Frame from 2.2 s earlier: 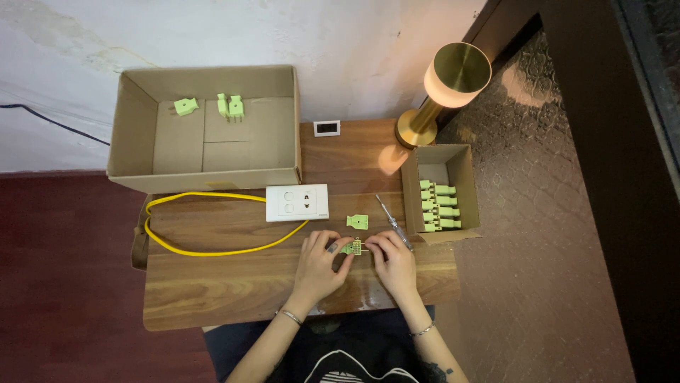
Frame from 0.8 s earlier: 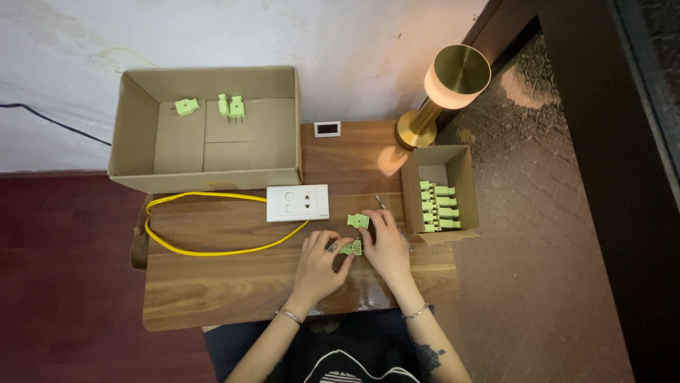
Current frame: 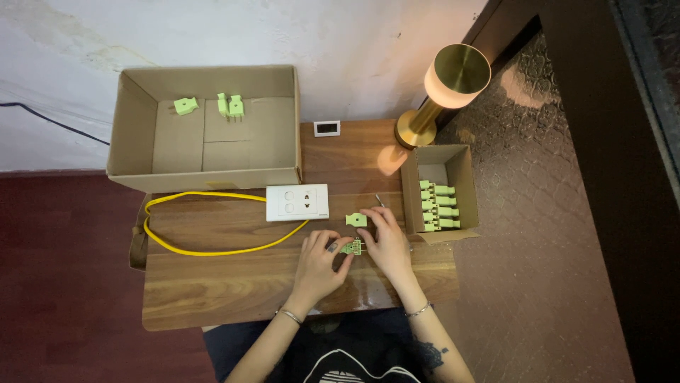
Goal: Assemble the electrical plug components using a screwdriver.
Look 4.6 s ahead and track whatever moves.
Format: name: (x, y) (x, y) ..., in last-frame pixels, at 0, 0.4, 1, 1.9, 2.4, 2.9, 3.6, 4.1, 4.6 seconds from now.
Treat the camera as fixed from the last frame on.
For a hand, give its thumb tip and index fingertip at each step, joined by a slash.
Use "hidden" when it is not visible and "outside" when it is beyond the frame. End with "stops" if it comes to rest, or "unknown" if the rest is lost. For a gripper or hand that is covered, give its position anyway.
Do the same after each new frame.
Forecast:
green plug cover: (356, 219) (359, 220) (353, 247) (351, 249) (353, 248) hidden hidden hidden hidden
left hand: (351, 255)/(352, 243) (349, 258)/(352, 241) (343, 259)/(346, 236) (339, 258)/(343, 246) (343, 256)/(346, 247) (345, 260)/(346, 257) (354, 260)/(352, 247) (355, 260)/(351, 247) (333, 245)/(333, 243)
right hand: (359, 232)/(361, 213) (358, 230)/(360, 214) (356, 260)/(355, 240) (354, 261)/(352, 243) (358, 256)/(356, 246) (357, 260)/(359, 256) stops

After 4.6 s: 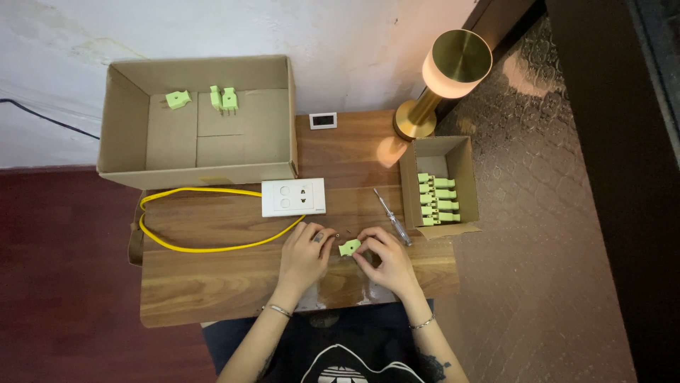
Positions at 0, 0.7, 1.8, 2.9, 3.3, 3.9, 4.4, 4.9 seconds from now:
green plug body with prongs: (350, 248) (349, 247) (352, 246) (334, 231) (341, 228) (347, 228) stops
left hand: (333, 238)/(332, 236) (337, 235)/(334, 234) (345, 256)/(346, 249) (337, 239)/(334, 230) (342, 238)/(341, 229) (350, 239)/(349, 230) stops
right hand: (356, 256)/(359, 254) (354, 257)/(359, 253) (355, 257)/(355, 244) (349, 231)/(348, 230) (362, 228)/(360, 229) (353, 232)/(352, 234) stops

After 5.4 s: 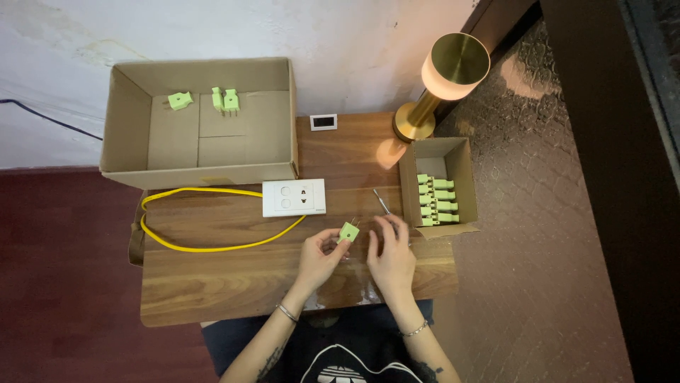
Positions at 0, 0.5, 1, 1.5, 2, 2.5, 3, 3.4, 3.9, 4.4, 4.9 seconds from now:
clear-handled screwdriver: (390, 215) (381, 233) (382, 243) (369, 248) stops
right hand: (371, 234)/(376, 220) (385, 247)/(391, 242) (388, 254)/(387, 245) (382, 258)/(379, 252) (381, 258)/(377, 252) (369, 258)/(377, 256) (374, 258)/(377, 252) (370, 251)/(380, 255) (371, 255)/(375, 252) (374, 252)/(382, 243) (374, 253)/(378, 253)

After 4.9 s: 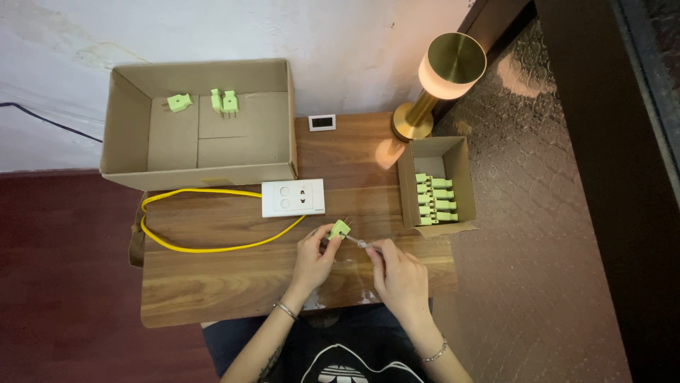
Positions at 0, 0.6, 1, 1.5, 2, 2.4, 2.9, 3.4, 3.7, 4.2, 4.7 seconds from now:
right hand: (372, 253)/(376, 253) (373, 256)/(373, 253) (368, 253)/(378, 256) (371, 255)/(375, 253) (372, 257)/(374, 249) (365, 250)/(378, 257) (369, 259)/(372, 254) (361, 252)/(370, 255) (363, 249)/(380, 255) (365, 255)/(373, 257) (359, 247)/(373, 254)

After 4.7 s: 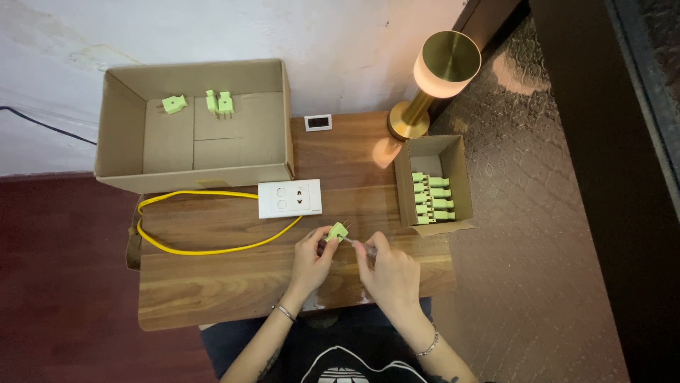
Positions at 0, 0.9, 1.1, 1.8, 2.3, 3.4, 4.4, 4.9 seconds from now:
green plug body with prongs: (338, 232) (337, 232) (337, 233) (338, 231) (337, 233) (448, 172) hidden hidden
clear-handled screwdriver: (359, 246) (360, 247) (359, 247) (364, 246) (371, 231) (372, 237) stops
left hand: (336, 239)/(338, 231) (334, 239)/(337, 232) (335, 239)/(338, 232) (336, 238)/(338, 232) (336, 240)/(335, 232) (439, 175)/(439, 169) (432, 168)/(433, 173) (431, 176)/(436, 175)
right hand: (356, 246)/(371, 252) (361, 253)/(364, 253) (361, 252)/(365, 252) (371, 255)/(373, 252) (373, 242)/(379, 241) (364, 238)/(375, 234) (372, 241)/(375, 223) (371, 243)/(375, 227)

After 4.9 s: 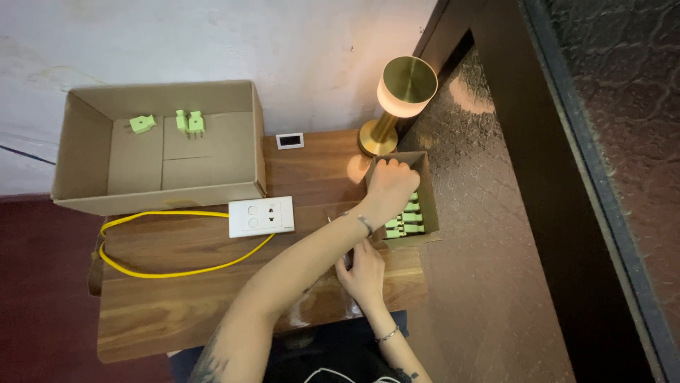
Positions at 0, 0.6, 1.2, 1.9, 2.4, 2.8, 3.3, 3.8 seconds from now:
clear-handled screwdriver: (346, 253) (338, 240) (337, 240) (336, 241) (337, 240) (338, 240) (336, 237) (341, 245)
green two-pin plug: (182, 121) (182, 121) (179, 118) (291, 215) (313, 254) (315, 257) (313, 258) (310, 256)
left hand: (396, 190)/(401, 189) (234, 137)/(232, 139) (180, 133)/(187, 129) (287, 227)/(283, 221) (318, 266)/(315, 238) (326, 269)/(308, 250) (315, 268)/(311, 252) (317, 264)/(310, 247)
right hand: (343, 257)/(346, 241) (339, 250)/(344, 239) (338, 249)/(342, 240) (342, 253)/(343, 242) (322, 274)/(322, 253) (318, 279)/(323, 252) (327, 264)/(323, 244) (343, 260)/(339, 247)

